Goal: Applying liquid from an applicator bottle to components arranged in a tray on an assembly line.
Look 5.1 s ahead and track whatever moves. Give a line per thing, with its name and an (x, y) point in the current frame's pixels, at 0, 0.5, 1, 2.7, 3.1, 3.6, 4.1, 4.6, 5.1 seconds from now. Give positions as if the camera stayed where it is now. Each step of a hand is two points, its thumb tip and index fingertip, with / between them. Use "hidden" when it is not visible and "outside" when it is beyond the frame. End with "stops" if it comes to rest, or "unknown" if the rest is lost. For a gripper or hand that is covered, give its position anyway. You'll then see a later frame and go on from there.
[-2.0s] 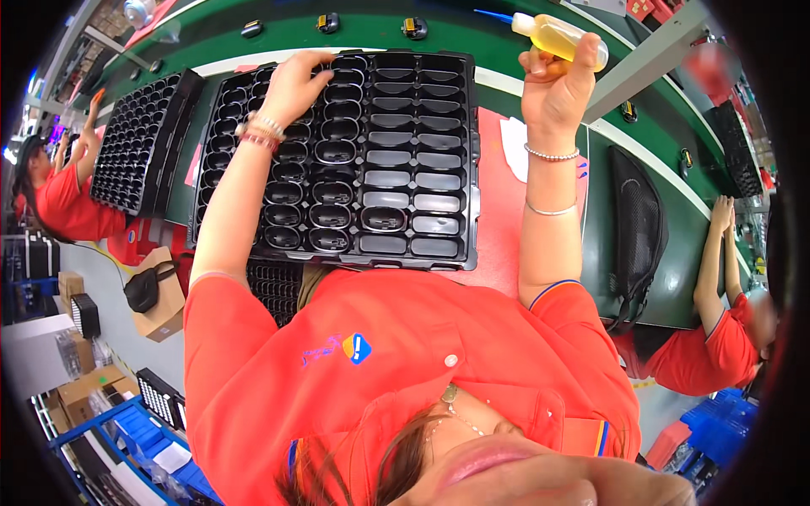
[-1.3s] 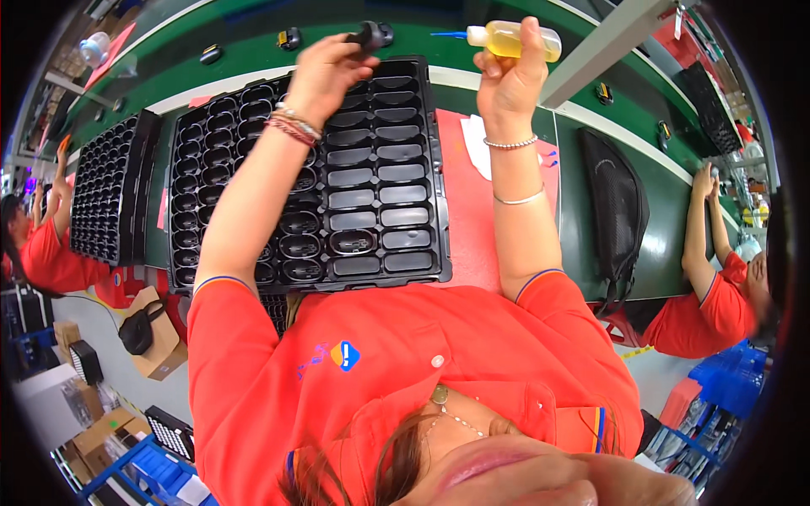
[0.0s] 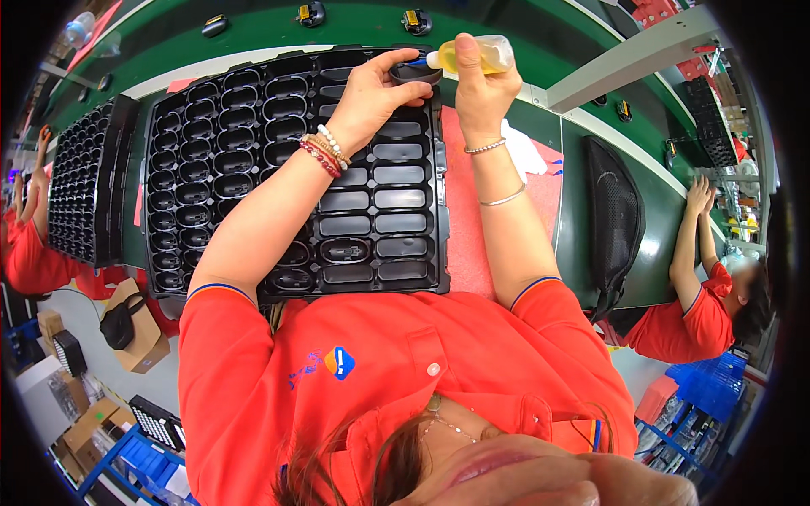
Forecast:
applicator bottle with blue nozzle: (475, 56) (487, 53) (488, 53) (558, 48) (499, 49) (463, 54) (480, 50) (486, 51) (520, 53)
dark oval case shell: (415, 71) (415, 70) (414, 70) (440, 30) stops
dark oval case shell: (344, 249) (344, 249) (344, 249) (367, 82) (417, 66) (414, 69) (415, 66) (416, 67) (427, 63)
left hand: (425, 88)/(418, 57) (425, 86)/(417, 57) (424, 86)/(417, 56) (360, 75)/(375, 64) (428, 81)/(422, 52) (429, 82)/(426, 53) (426, 81)/(425, 54) (427, 81)/(426, 54) (417, 82)/(415, 53)
right hand: (458, 38)/(462, 45) (473, 34)/(476, 41) (474, 34)/(475, 41) (583, 34)/(553, 33) (509, 29)/(493, 39) (452, 37)/(454, 46) (467, 33)/(467, 41) (474, 33)/(476, 41) (531, 37)/(509, 44)

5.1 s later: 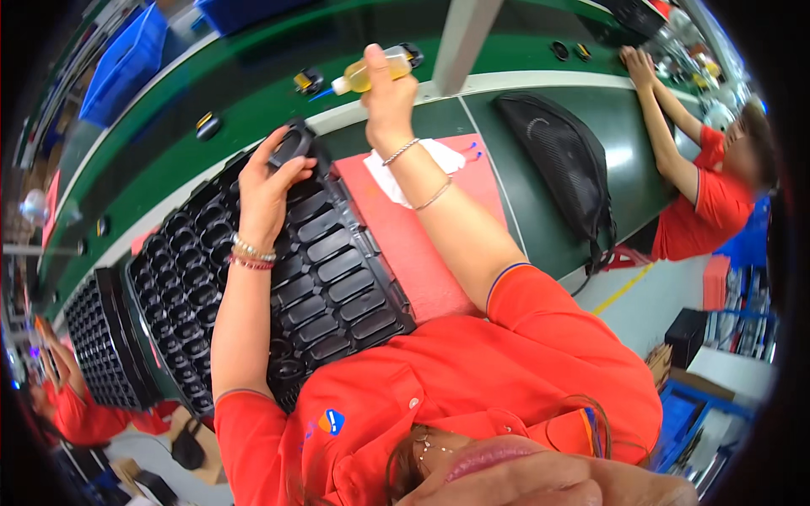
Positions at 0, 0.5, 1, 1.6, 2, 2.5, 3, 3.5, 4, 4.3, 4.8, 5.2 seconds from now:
applicator bottle with blue nozzle: (375, 71) (386, 77) (385, 72) (393, 68) (397, 67) (404, 59) (398, 74) (393, 73) (386, 71) (380, 70) (382, 70) (368, 75)
dark oval case shell: (290, 145) (309, 141) (298, 89) (429, 59) stops
dark oval case shell: hidden hidden hidden hidden hidden hidden hidden hidden (173, 223) (140, 228) (271, 128) (285, 138)
left hand: (301, 158)/(290, 129) (296, 160)/(285, 129) (276, 103)/(271, 79) (282, 131)/(277, 97) (213, 224)/(205, 196) (198, 221)/(192, 206) (202, 223)/(200, 219) (196, 219)/(192, 214) (167, 223)/(161, 214) (135, 226)/(135, 214) (269, 135)/(261, 111) (289, 147)/(276, 123)
right hand: (372, 51)/(362, 68) (394, 56)/(382, 78) (397, 50)/(378, 74) (408, 48)/(382, 73) (407, 46)/(390, 65) (413, 39)/(399, 61) (413, 51)/(394, 70) (408, 52)/(392, 71) (395, 51)/(381, 71) (390, 47)/(374, 71) (393, 48)/(374, 76) (377, 53)/(359, 78)

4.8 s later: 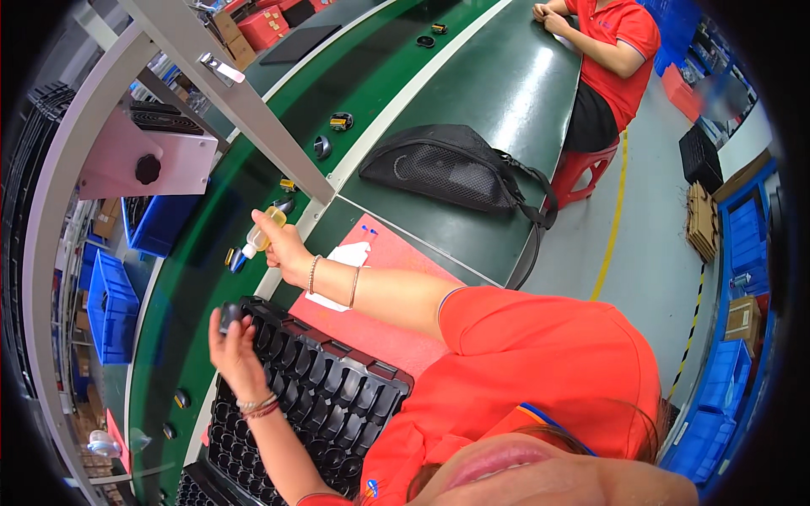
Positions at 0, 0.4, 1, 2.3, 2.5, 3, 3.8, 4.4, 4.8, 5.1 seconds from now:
applicator bottle with blue nozzle: (265, 230) (258, 242) (257, 250) (247, 284) (246, 282) (248, 266) (230, 266) (231, 255) (233, 251) (233, 266)
dark oval case shell: (230, 318) (241, 319) (237, 320) (229, 337) (228, 339) (227, 337) (214, 266) hidden hidden hidden
dark oval case shell: hidden hidden hidden (219, 413) (219, 413) (219, 413) (219, 413) (219, 413) (219, 413) (220, 386)
left hand: (232, 324)/(218, 309) (252, 321)/(235, 309) (255, 321)/(235, 310) unknown
right hand: (257, 211)/(264, 236) (250, 225)/(256, 247) (241, 236)/(246, 250) (230, 290)/(241, 281) (230, 288)/(241, 279) (231, 270)/(242, 263) (211, 278)/(223, 268) (211, 263)/(223, 257) (215, 242)/(224, 249) (213, 264)/(223, 264)

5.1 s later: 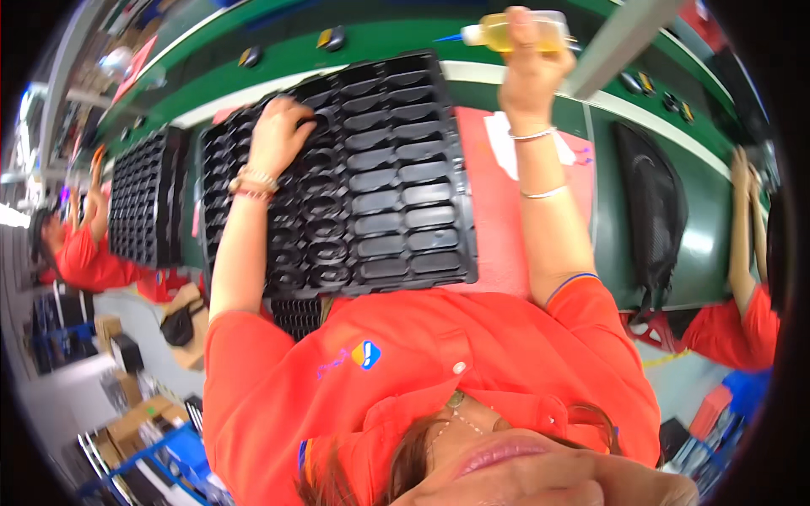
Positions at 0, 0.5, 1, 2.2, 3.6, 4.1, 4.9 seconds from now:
applicator bottle with blue nozzle: (519, 32) (527, 29) (496, 41) (508, 42) (543, 34) (536, 37) (481, 49)
dark oval case shell: (310, 85) (386, 54) (441, 64) (441, 62) (388, 39) stops
dark oval case shell: (319, 124) (319, 124) (319, 124) (319, 124) (319, 124) (312, 124) (432, 71)
left hand: (310, 124)/(307, 112) (372, 44)/(386, 40) (445, 78)/(439, 51) (447, 76)/(440, 54) (322, 108)/(323, 94) (300, 121)/(300, 116) (443, 85)/(435, 60)
right hand: (515, 7)/(505, 17) (521, 9)/(514, 22) (492, 24)/(489, 34) (494, 24)/(500, 35) (550, 16)/(534, 24) (541, 17)/(529, 25) (468, 33)/(473, 39)

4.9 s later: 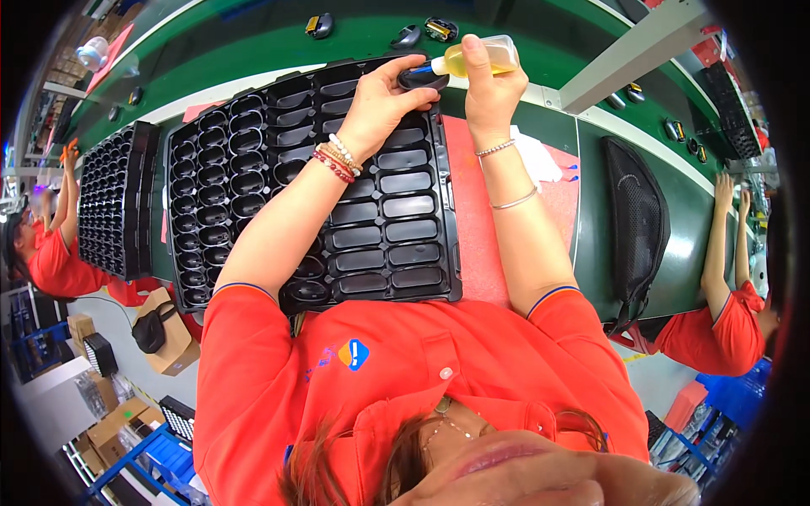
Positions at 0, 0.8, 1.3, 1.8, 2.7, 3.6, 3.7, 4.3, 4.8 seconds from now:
applicator bottle with blue nozzle: (478, 58) (494, 54) (491, 53) (549, 51) (548, 44) (477, 56) (479, 56) (471, 59) (497, 52)
dark oval case shell: (421, 77) (421, 78) (422, 77) (345, 28) (386, 34) stops
dark oval case shell: hidden hidden hidden hidden (291, 168) (421, 71) stops
left hand: (431, 92)/(424, 63) (432, 92)/(424, 63) (431, 92)/(424, 64) (357, 43)/(338, 20) (291, 164)/(290, 146) (429, 84)/(424, 56) stops
right hand: (467, 40)/(470, 46) (478, 36)/(481, 41) (476, 36)/(480, 41) (562, 35)/(538, 39) (541, 25)/(539, 29) (466, 36)/(467, 45) (465, 38)/(468, 46) (451, 44)/(458, 48) (484, 34)/(486, 41)

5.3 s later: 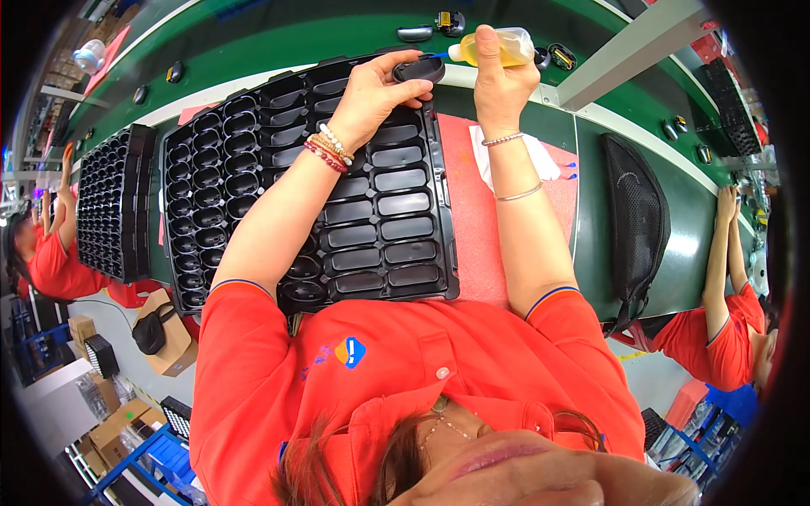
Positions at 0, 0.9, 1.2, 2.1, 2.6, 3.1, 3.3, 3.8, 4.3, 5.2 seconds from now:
applicator bottle with blue nozzle: (494, 48) (516, 62) (511, 61) (511, 61) (511, 60) (520, 59) stops
dark oval case shell: (418, 70) (420, 72) (422, 70) (424, 69) (416, 69) (394, 51) (298, 15) (223, 54) (253, 42) (253, 42)
left hand: (426, 83)/(421, 57) (424, 92)/(420, 58) (424, 90)/(420, 58) (422, 87)/(420, 56) (421, 85)/(419, 55) (405, 57)/(395, 33) (321, 26)/(309, 13) (225, 63)/(216, 61) (251, 46)/(214, 34) (233, 44)/(211, 43)
right hand: (478, 29)/(482, 37) (534, 48)/(504, 58) (529, 47)/(503, 57) (533, 51)/(502, 56) (538, 51)/(509, 58) (550, 52)/(517, 57) (552, 52)/(518, 55) (545, 47)/(509, 49) stops

